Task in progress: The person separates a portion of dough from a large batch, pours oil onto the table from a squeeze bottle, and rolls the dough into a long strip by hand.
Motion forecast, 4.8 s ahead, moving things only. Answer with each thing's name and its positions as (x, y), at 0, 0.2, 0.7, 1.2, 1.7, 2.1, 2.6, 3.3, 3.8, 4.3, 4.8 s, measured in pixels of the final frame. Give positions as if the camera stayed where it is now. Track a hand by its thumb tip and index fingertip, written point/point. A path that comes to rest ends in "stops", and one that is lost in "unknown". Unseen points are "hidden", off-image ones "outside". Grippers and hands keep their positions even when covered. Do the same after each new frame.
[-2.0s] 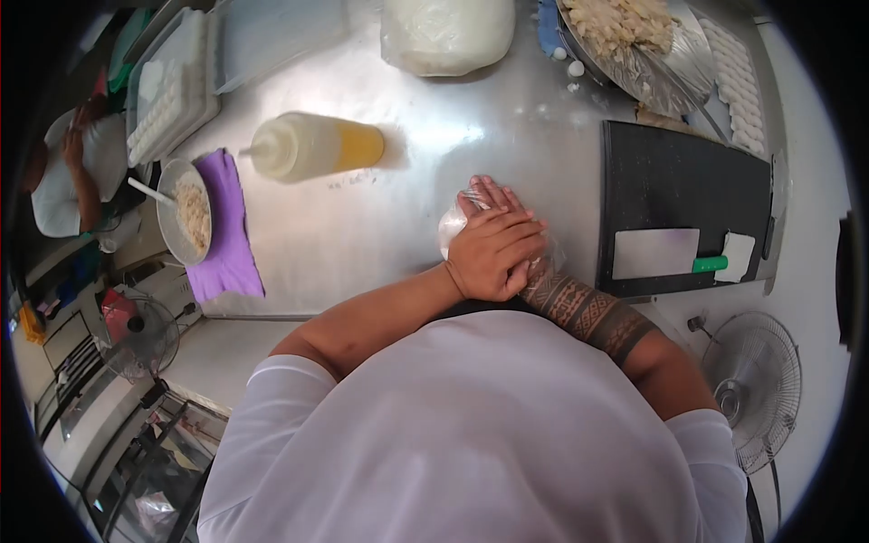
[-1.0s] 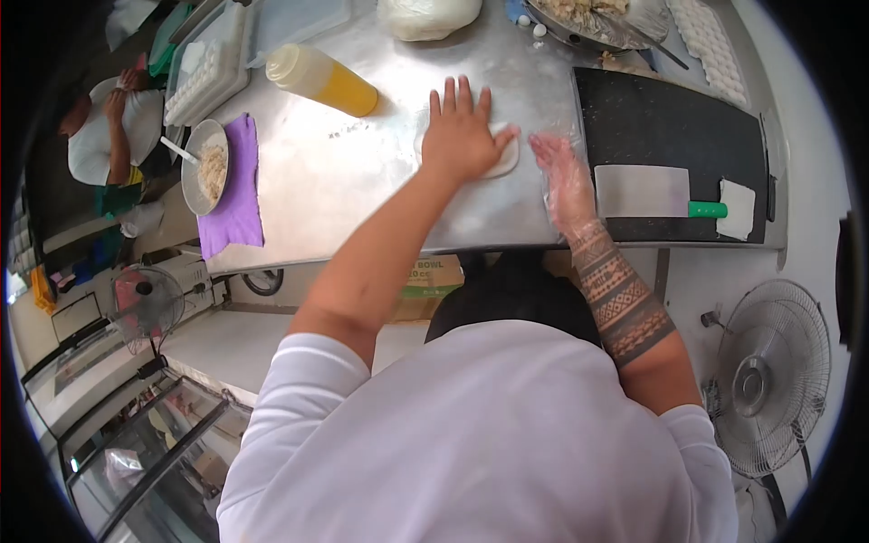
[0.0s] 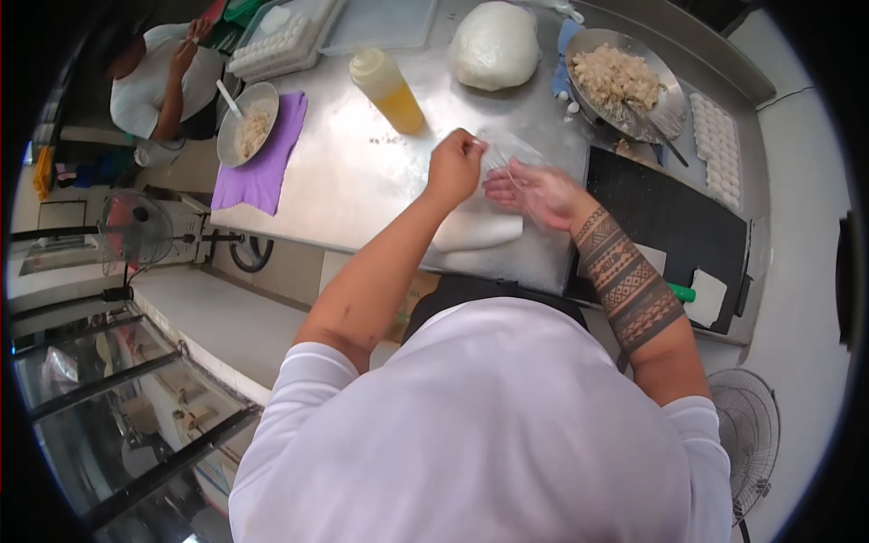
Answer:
clear plastic bag: (516, 170) (504, 124) (491, 95) stops
left hand: (486, 152)/(477, 148) (459, 121)/(452, 125) (454, 73)/(455, 75) (402, 91)/(454, 85) (518, 154)/(575, 144) (444, 193)/(505, 155) (391, 183)/(471, 158) (313, 221)/(402, 197) (337, 237)/(423, 219) (419, 244)/(493, 216) (387, 327)/(493, 258)
right hand: (518, 154)/(493, 174) (556, 111)/(553, 103) (500, 106)/(515, 88) (539, 139)/(547, 124) (515, 161)/(540, 98) (451, 253)/(467, 158) (438, 282)/(439, 213) (346, 361)/(350, 321) (364, 380)/(369, 340) (456, 415)/(447, 370) (538, 234)/(535, 188)

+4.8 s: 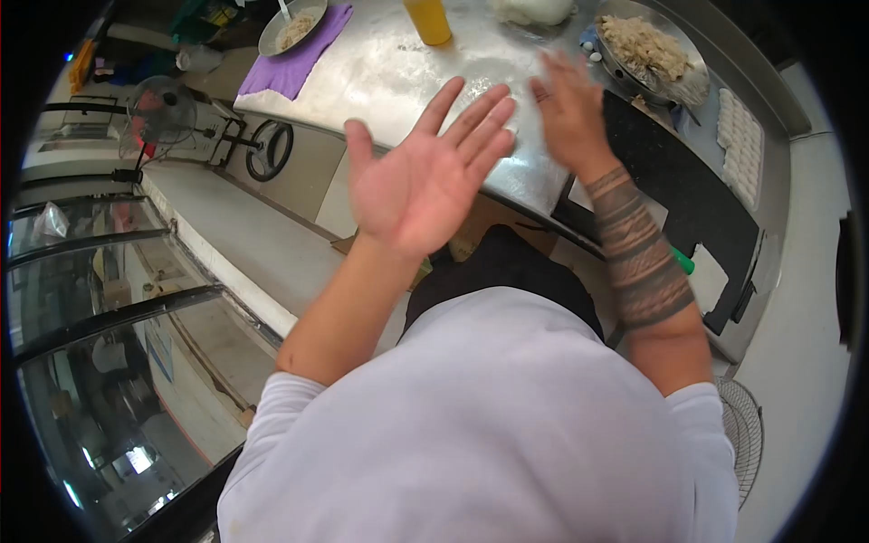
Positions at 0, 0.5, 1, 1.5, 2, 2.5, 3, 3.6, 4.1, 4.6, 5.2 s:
small white dough portion: (472, 127) (472, 127) (472, 127) (472, 135) (473, 85) (468, 76) (468, 105) (463, 115) (456, 126) (474, 94) (471, 99)
left hand: (344, 109)/(460, 74) (508, 179)/(522, 125) (471, 145)/(497, 148) (493, 173)/(507, 133) (521, 91)/(519, 52) (515, 75)/(521, 42) (506, 112)/(513, 75) (494, 135)/(505, 92) (453, 146)/(466, 108) (492, 69)/(489, 47) (463, 83)/(441, 61)
right hand: (519, 96)/(524, 63) (560, 93)/(517, 96) (473, 121)/(501, 86) (457, 169)/(467, 131) (457, 94)/(471, 58) (462, 82)/(472, 45) (457, 122)/(468, 83) (447, 137)/(468, 95) (466, 147)/(501, 117) (495, 78)/(529, 56) (501, 74)/(536, 50)

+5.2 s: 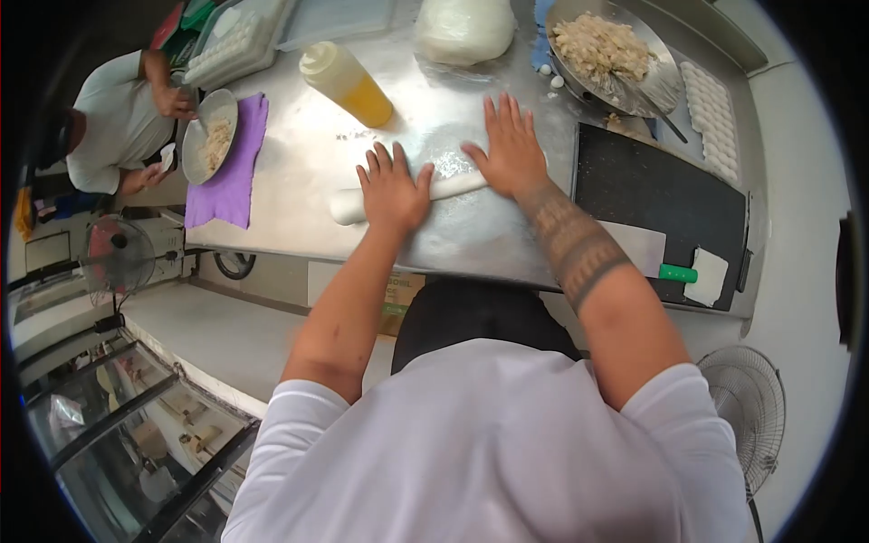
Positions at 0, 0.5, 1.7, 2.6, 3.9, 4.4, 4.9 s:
small white dough portion: (443, 187) (444, 186) (425, 169) (428, 236) (412, 212) (412, 169) (405, 159)
left hand: (428, 170)/(392, 146) (414, 164)/(362, 145) (411, 138)/(396, 102) (402, 265)/(389, 219) (382, 233)/(372, 192) (357, 174)/(349, 138) (369, 135)/(356, 102)
right hand: (467, 147)/(496, 102) (477, 171)/(503, 128) (435, 130)/(457, 90) (440, 266)/(455, 211) (346, 238)/(355, 189) (352, 165)/(365, 122) (384, 134)/(407, 97)

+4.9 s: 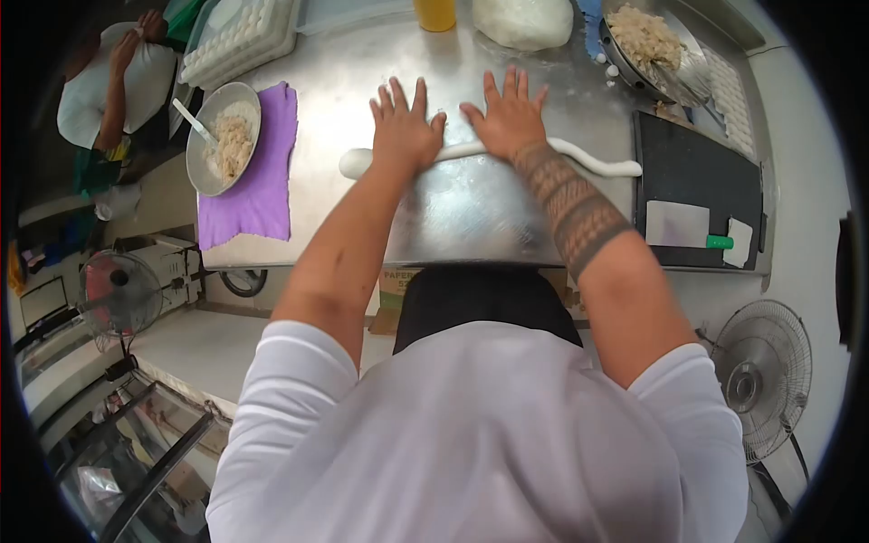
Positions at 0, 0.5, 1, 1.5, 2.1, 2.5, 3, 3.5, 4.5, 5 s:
small white dough portion: (486, 147) (488, 176) (498, 230) (495, 270) (483, 273) (472, 248) (507, 282) (504, 269) (662, 177) (647, 160)
left hand: (442, 122)/(423, 85) (403, 238)/(385, 195) (388, 329)/(381, 313) (397, 393)/(400, 384) (386, 401)/(410, 374) (383, 396)/(415, 375) (356, 407)/(416, 378) (419, 388)/(411, 337) (604, 161)/(589, 113) (573, 126)/(541, 77)
right hand: (462, 121)/(482, 81) (444, 178)/(453, 129) (513, 251)/(512, 201) (522, 263)/(509, 213) (545, 235)/(530, 190) (510, 132)/(502, 83) (538, 157)/(532, 106) (592, 180)/(587, 159) (538, 181)/(543, 127) (517, 154)/(510, 103)

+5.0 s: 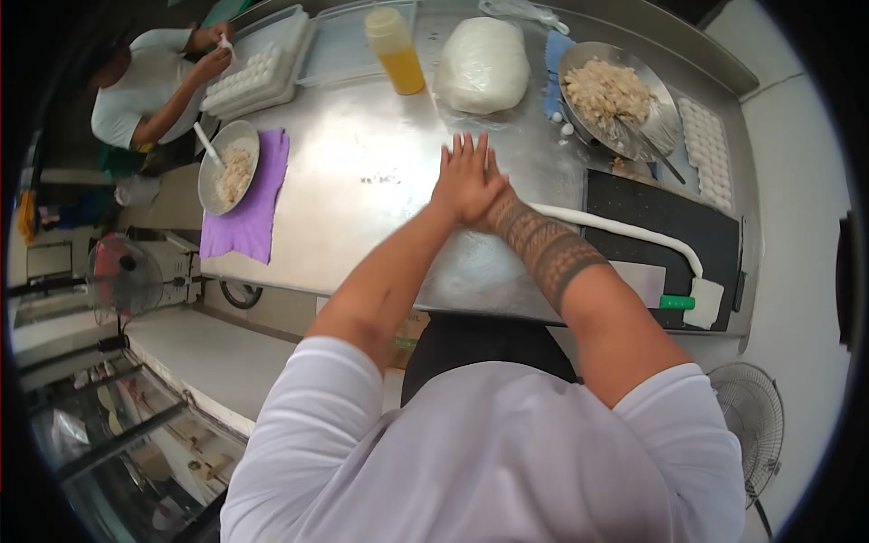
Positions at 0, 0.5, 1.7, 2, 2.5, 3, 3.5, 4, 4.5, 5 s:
small white dough portion: (584, 219) (568, 228) (549, 229) (536, 225) (537, 197) (536, 196) (538, 219) (519, 237) (599, 224) (615, 234)
left hand: (508, 187)/(484, 140) (494, 226)/(481, 176) (488, 217)/(473, 171) (457, 258)/(449, 216) (438, 171)/(425, 136) (441, 184)/(421, 150) (393, 277)/(394, 242) (349, 226)/(344, 196) (489, 235)/(475, 204) (533, 294)/(525, 241)
right hand: (453, 212)/(451, 165) (452, 254)/(443, 207) (445, 245)/(440, 196) (458, 262)/(464, 212) (463, 172)/(486, 130) (470, 166)/(498, 135) (409, 272)/(416, 228) (542, 236)/(541, 232) (527, 218)/(537, 182) unknown

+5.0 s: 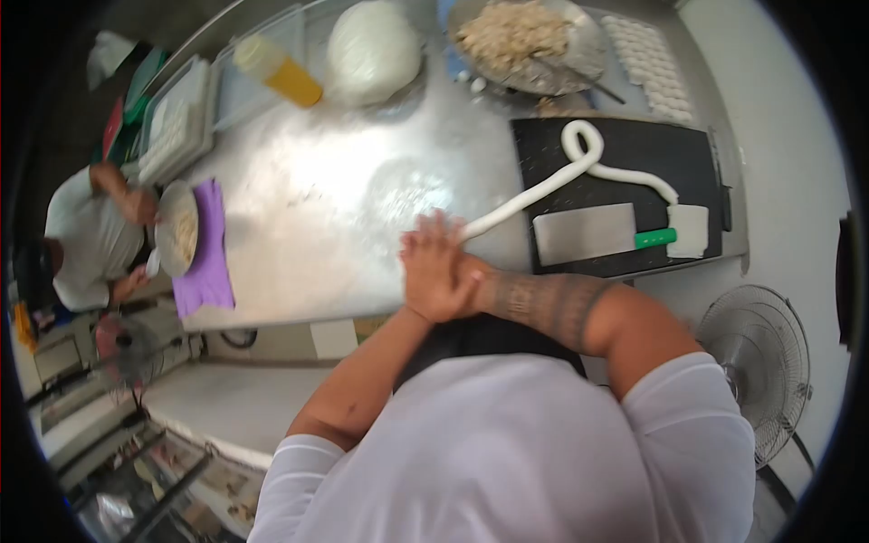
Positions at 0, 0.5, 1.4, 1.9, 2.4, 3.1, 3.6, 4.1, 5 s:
small white dough portion: (554, 183) (546, 179) (484, 176) (489, 174) (494, 209) (458, 197) (491, 178) (496, 143) (531, 188)
left hand: (477, 273)/(454, 220) (473, 289)/(454, 239) (389, 197)/(352, 163) (372, 214)/(340, 189) (392, 297)/(365, 263) (354, 274)/(327, 244) (361, 313)/(347, 275) (332, 255)/(304, 237) (334, 226)/(320, 226)

